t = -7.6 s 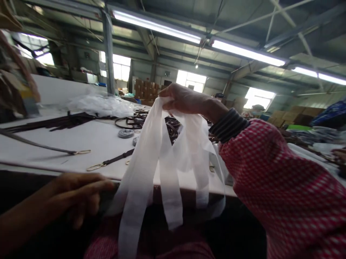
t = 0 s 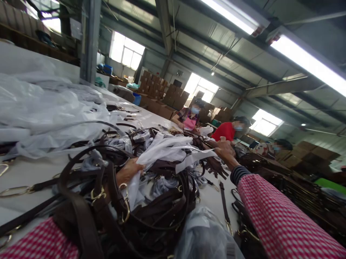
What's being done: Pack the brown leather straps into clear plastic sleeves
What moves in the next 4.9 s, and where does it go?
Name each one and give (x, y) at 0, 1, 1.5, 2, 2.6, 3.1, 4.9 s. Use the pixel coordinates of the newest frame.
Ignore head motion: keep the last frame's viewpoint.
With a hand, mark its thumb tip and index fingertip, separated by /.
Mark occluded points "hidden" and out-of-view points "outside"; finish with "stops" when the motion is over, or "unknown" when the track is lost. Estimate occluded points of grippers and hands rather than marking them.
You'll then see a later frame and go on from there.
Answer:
tangled pile of brown leather straps: (130, 201) (111, 218) (98, 229) (119, 217) (118, 194) stops
crumpled white plastic bundle: (159, 155) (148, 161) (153, 158) stops
right hand: (213, 147)/(216, 138) (130, 177)/(129, 174) (141, 181)/(136, 179) outside unknown

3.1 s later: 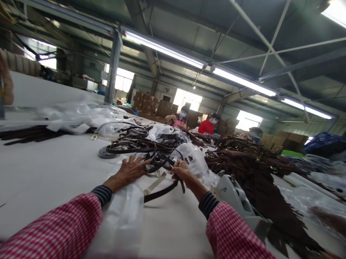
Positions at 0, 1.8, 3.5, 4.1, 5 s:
brown leather strap with buckle: (170, 186) outside hidden (188, 216) (180, 199)

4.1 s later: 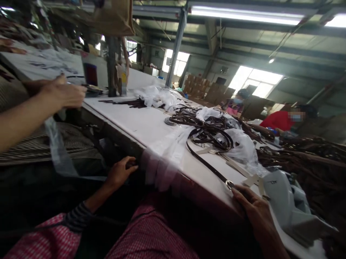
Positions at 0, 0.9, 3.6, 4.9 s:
brown leather strap with buckle: (223, 180) (217, 167) (230, 182) (230, 182)
single clear plastic sleeve: hidden (133, 165) (192, 181) (213, 226)
left hand: (140, 163)/(138, 160) (129, 163)/(129, 168) (171, 185)/(170, 193) (221, 230)/(209, 237)
right hand: (232, 188)/(230, 187) (222, 172)/(222, 168) (178, 181)/(167, 186) outside/(326, 243)

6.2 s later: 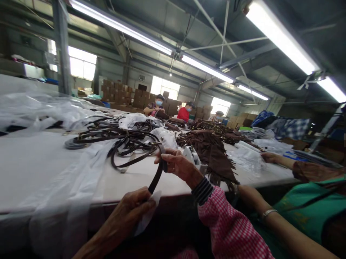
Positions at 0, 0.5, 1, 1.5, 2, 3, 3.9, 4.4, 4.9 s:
brown leather strap with buckle: (161, 162) (159, 152) (159, 144) (154, 149) (155, 154) (156, 161) (151, 172) (155, 170) (148, 175)
single clear plastic sleeve: (149, 211) (136, 212) (134, 210) (130, 207) (125, 219) (129, 212) (130, 205) (129, 214) (130, 205)
left hand: (157, 200)/(148, 210) (144, 201)/(140, 213) (137, 212)/(131, 220) (134, 206)/(131, 214) (131, 215)/(135, 214) (150, 185)/(146, 197) (142, 205)/(140, 203) (145, 216)/(145, 207) (139, 213)/(137, 211)
right hand: (160, 156)/(156, 154) (156, 154)/(159, 150) (153, 140)/(158, 138) (147, 147)/(152, 145) (152, 151)/(156, 149) (147, 172)/(151, 166) (151, 169)/(146, 175) (146, 187)/(146, 184) (151, 160)/(138, 167)

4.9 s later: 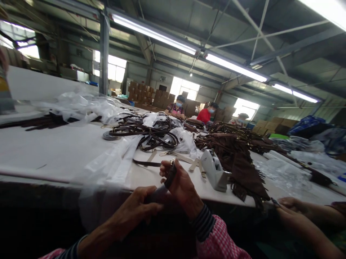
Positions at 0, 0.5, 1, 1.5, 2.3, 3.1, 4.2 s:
brown leather strap with buckle: (171, 173) (167, 178) (174, 170) (179, 161) (182, 158) (188, 156) (178, 136)
single clear plastic sleeve: (155, 197) (156, 199) (156, 191) (151, 205) (157, 200) (159, 194) (145, 180)
left hand: (163, 207)/(161, 205) (171, 204)/(162, 211) (171, 195)/(167, 199) (181, 185)/(174, 195) (178, 189)/(163, 199) (179, 172)/(177, 181) (172, 136)/(169, 147)
right hand: (176, 158)/(163, 163) (175, 163)/(154, 172) (173, 164)/(171, 161) (169, 172)/(170, 173) (173, 161)/(178, 159) (175, 162)/(180, 163) (187, 112)/(175, 116)

